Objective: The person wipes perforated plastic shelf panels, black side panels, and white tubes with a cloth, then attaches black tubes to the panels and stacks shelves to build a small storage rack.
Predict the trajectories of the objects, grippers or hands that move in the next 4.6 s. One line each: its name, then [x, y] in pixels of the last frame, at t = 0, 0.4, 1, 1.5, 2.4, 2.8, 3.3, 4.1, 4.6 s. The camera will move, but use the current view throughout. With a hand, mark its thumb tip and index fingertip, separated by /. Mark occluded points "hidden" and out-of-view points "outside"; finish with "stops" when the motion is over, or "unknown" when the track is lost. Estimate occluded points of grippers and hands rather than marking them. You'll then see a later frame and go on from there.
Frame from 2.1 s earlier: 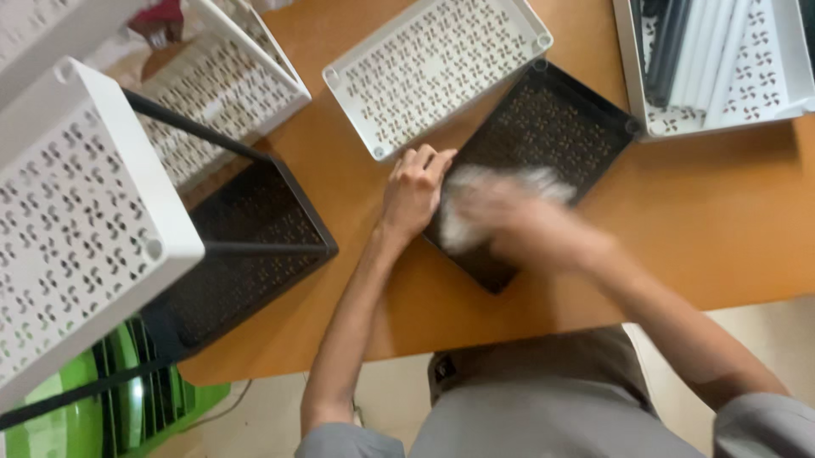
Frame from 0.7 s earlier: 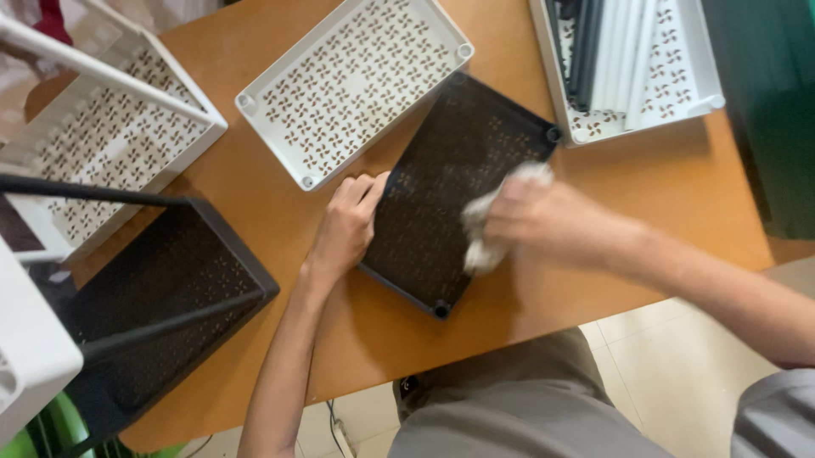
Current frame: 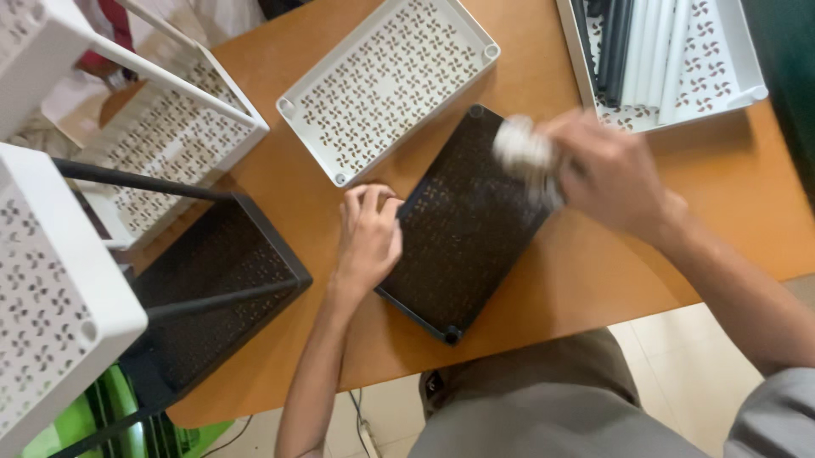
black perforated shelf tray: [465, 223] [470, 226] [471, 227] [490, 211] [479, 222] [477, 217] [480, 209] stops
striped white cloth: [528, 155] [499, 112] [489, 139] [488, 168] [499, 170] [480, 191] [459, 249] [476, 195] [513, 187]
left hand: [395, 223]/[399, 202] [453, 150]/[452, 128] [443, 150]/[441, 129] [433, 178]/[441, 142] [431, 174]/[440, 143] [431, 171]/[438, 139] [431, 169]/[437, 139] [428, 169]/[434, 137] [418, 173]/[429, 135]
right hand: [548, 158]/[534, 140] [504, 133]/[510, 111] [505, 170]/[513, 141] [488, 186]/[473, 162] [509, 207]/[473, 166] [487, 231]/[455, 191] [470, 272]/[431, 248] [478, 242]/[440, 210] [523, 252]/[491, 214]

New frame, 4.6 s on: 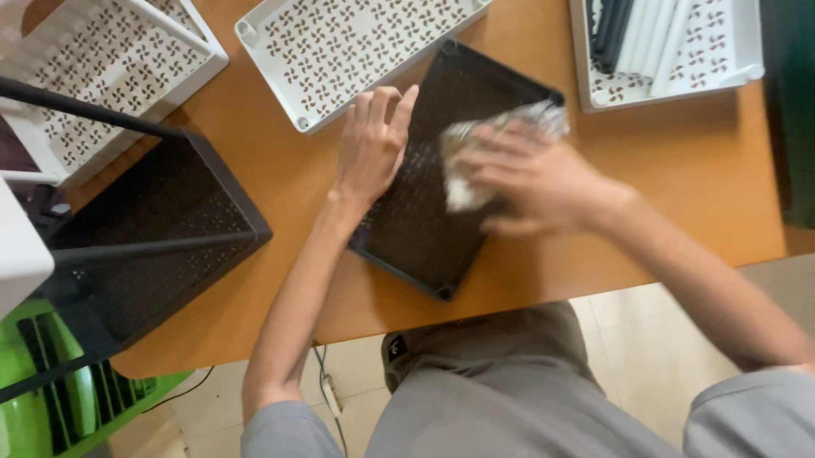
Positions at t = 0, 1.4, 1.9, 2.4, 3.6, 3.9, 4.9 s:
black perforated shelf tray: [453, 169] [438, 173] [468, 183] [456, 177] [452, 169] [453, 173] [448, 174]
striped white cloth: [494, 153] [397, 178] [418, 149] [492, 81] [494, 168] [482, 163] [476, 137]
left hand: [395, 129]/[410, 86] [319, 219]/[341, 218] [376, 222]/[361, 203] [366, 195]/[347, 175] [432, 206]/[410, 133] [422, 222]/[404, 132] [488, 191]/[488, 112]
right hand: [497, 221]/[468, 179] [422, 196]/[399, 154] [441, 179]/[417, 143] [470, 137]/[463, 81] [521, 192]/[478, 158] [496, 190]/[462, 145] [694, 338]/[705, 330]

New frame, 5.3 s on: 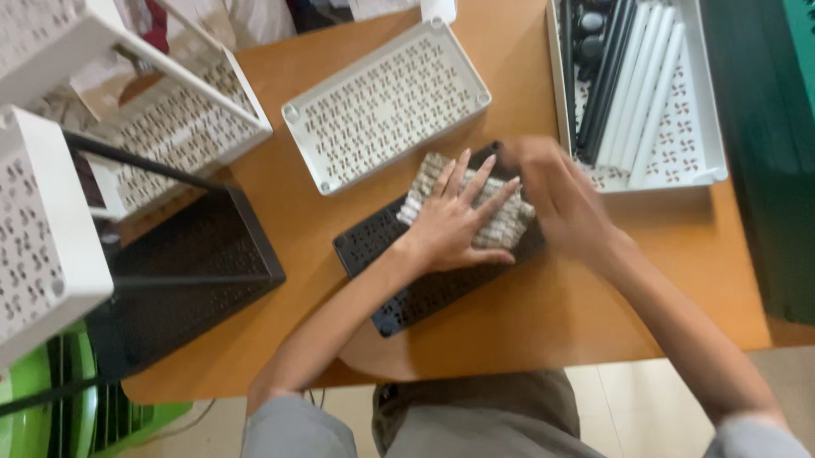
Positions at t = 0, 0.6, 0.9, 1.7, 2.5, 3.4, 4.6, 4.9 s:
black perforated shelf tray: [442, 238] [443, 241] [445, 231] [448, 230] [453, 229] [442, 223] [464, 212] [459, 215]
striped white cloth: [469, 204] [446, 219] [416, 222] [383, 227] [361, 236] [459, 261] [461, 193] [433, 207]
left hand: [508, 255]/[513, 183] [491, 219]/[450, 163] [439, 233]/[431, 188] [398, 222]/[390, 189] [391, 244]/[370, 207] [411, 243]/[414, 214] [353, 231]/[357, 224] [377, 218]/[374, 188]
right hand: [532, 174]/[520, 155] [497, 181]/[479, 147] [505, 167]/[489, 140] [492, 171]/[490, 140] [502, 163]/[515, 125] [496, 199]/[476, 179] [478, 240]/[458, 191] [445, 242]/[425, 208]

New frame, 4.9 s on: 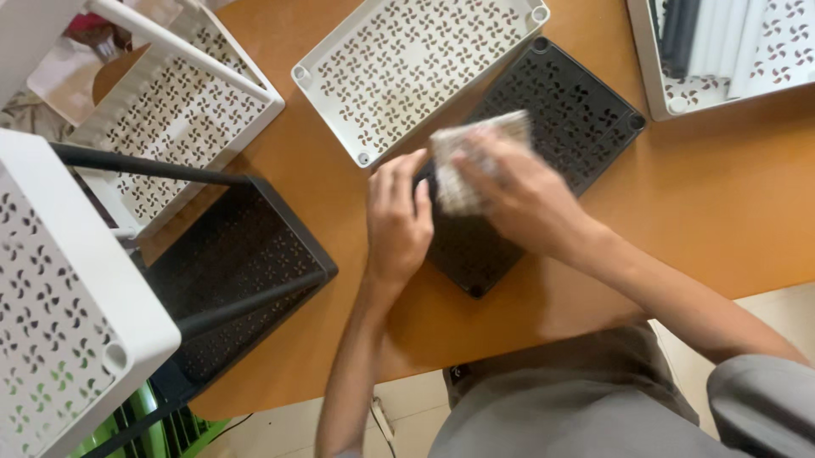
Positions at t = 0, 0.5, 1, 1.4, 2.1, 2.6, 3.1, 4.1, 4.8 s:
black perforated shelf tray: [520, 165] [517, 169] [512, 170] [513, 166] [512, 166] [499, 178] [503, 177] [508, 131] [517, 150]
striped white cloth: [481, 162] [507, 167] [607, 117] [603, 138] [507, 235] [544, 91] [543, 127] [442, 249] [606, 21]
left hand: [423, 185]/[415, 151] [437, 188]/[450, 148] [447, 193]/[445, 148] [454, 187]/[446, 145] [444, 181]/[434, 143] [438, 180]/[432, 147] [446, 240]/[388, 205] [457, 264]/[431, 232] [458, 247]/[441, 238]
right hand: [498, 199]/[475, 164] [531, 173]/[500, 128] [599, 166]/[605, 115] [588, 176]/[598, 138] [543, 245]/[501, 214] [536, 136]/[526, 79] [554, 162]/[539, 117] [470, 246]/[439, 233] [610, 25]/outside

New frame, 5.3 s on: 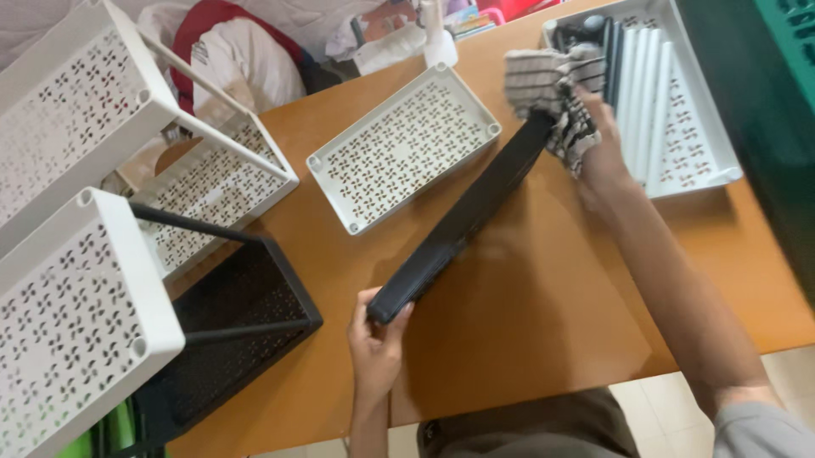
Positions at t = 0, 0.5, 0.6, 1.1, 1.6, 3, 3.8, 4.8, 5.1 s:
black perforated shelf tray: [469, 216] [520, 231] [494, 237] [482, 213] [506, 178] [504, 179] [491, 192] [469, 233] [440, 240]
striped white cloth: [556, 99] [573, 89] [511, 136] [529, 122] [447, 253] [465, 187] [413, 249] [497, 171] [483, 196]
left hand: [407, 308]/[395, 299] [466, 300]/[446, 248] [489, 281]/[457, 234] [479, 241]/[443, 218] [475, 262]/[443, 254] [419, 259]/[398, 238] [419, 293]/[405, 264] [471, 271]/[442, 222] [449, 255]/[427, 241]
right hand: [582, 97]/[553, 102] [580, 105]/[555, 102] [533, 162]/[513, 136] [530, 146]/[536, 96] [452, 265]/[436, 214] [464, 212]/[459, 165] [410, 297]/[393, 243] [493, 167]/[484, 146] [495, 191]/[478, 152]

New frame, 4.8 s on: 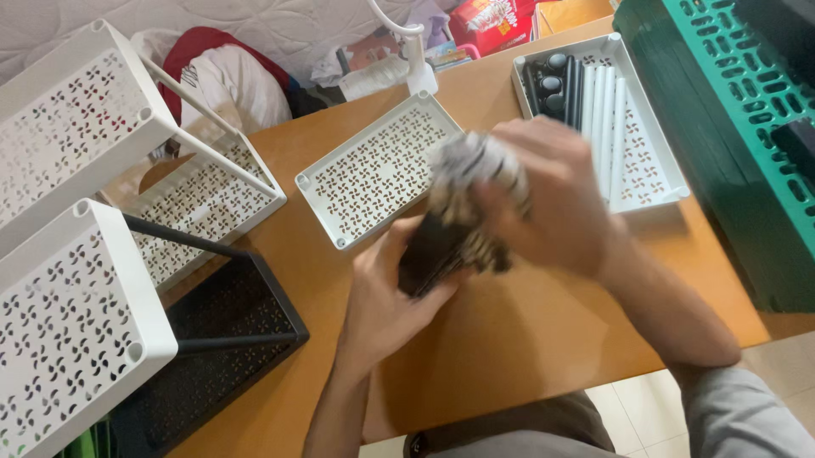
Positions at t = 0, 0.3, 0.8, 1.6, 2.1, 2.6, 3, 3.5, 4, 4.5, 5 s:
black perforated shelf tray: [452, 242] [425, 249] [448, 209] [452, 214] [473, 222] [456, 219] [456, 208] [456, 213] [456, 229] [427, 241] [426, 202]
striped white cloth: [476, 184] [464, 207] [514, 128] [526, 178] [428, 248] [513, 141] [460, 190] [439, 226] [523, 131] [441, 175] [488, 118]
left hand: [455, 279]/[427, 234] [434, 264]/[413, 251] [439, 244]/[418, 219] [423, 264]/[392, 245] [423, 301]/[396, 260] [421, 283]/[408, 273] [420, 290]/[407, 279] [415, 300]/[401, 289] [412, 302]/[400, 292] [452, 252]/[404, 185] [423, 238]/[382, 204]
right hand: [473, 181]/[464, 163] [475, 203]/[459, 168] [506, 109]/[486, 91] [519, 185]/[506, 163] [442, 247]/[437, 226] [514, 150]/[510, 120] [452, 225]/[450, 193] [434, 250]/[417, 217] [563, 117]/[526, 109] [429, 196]/[446, 157] [465, 149]/[485, 107]

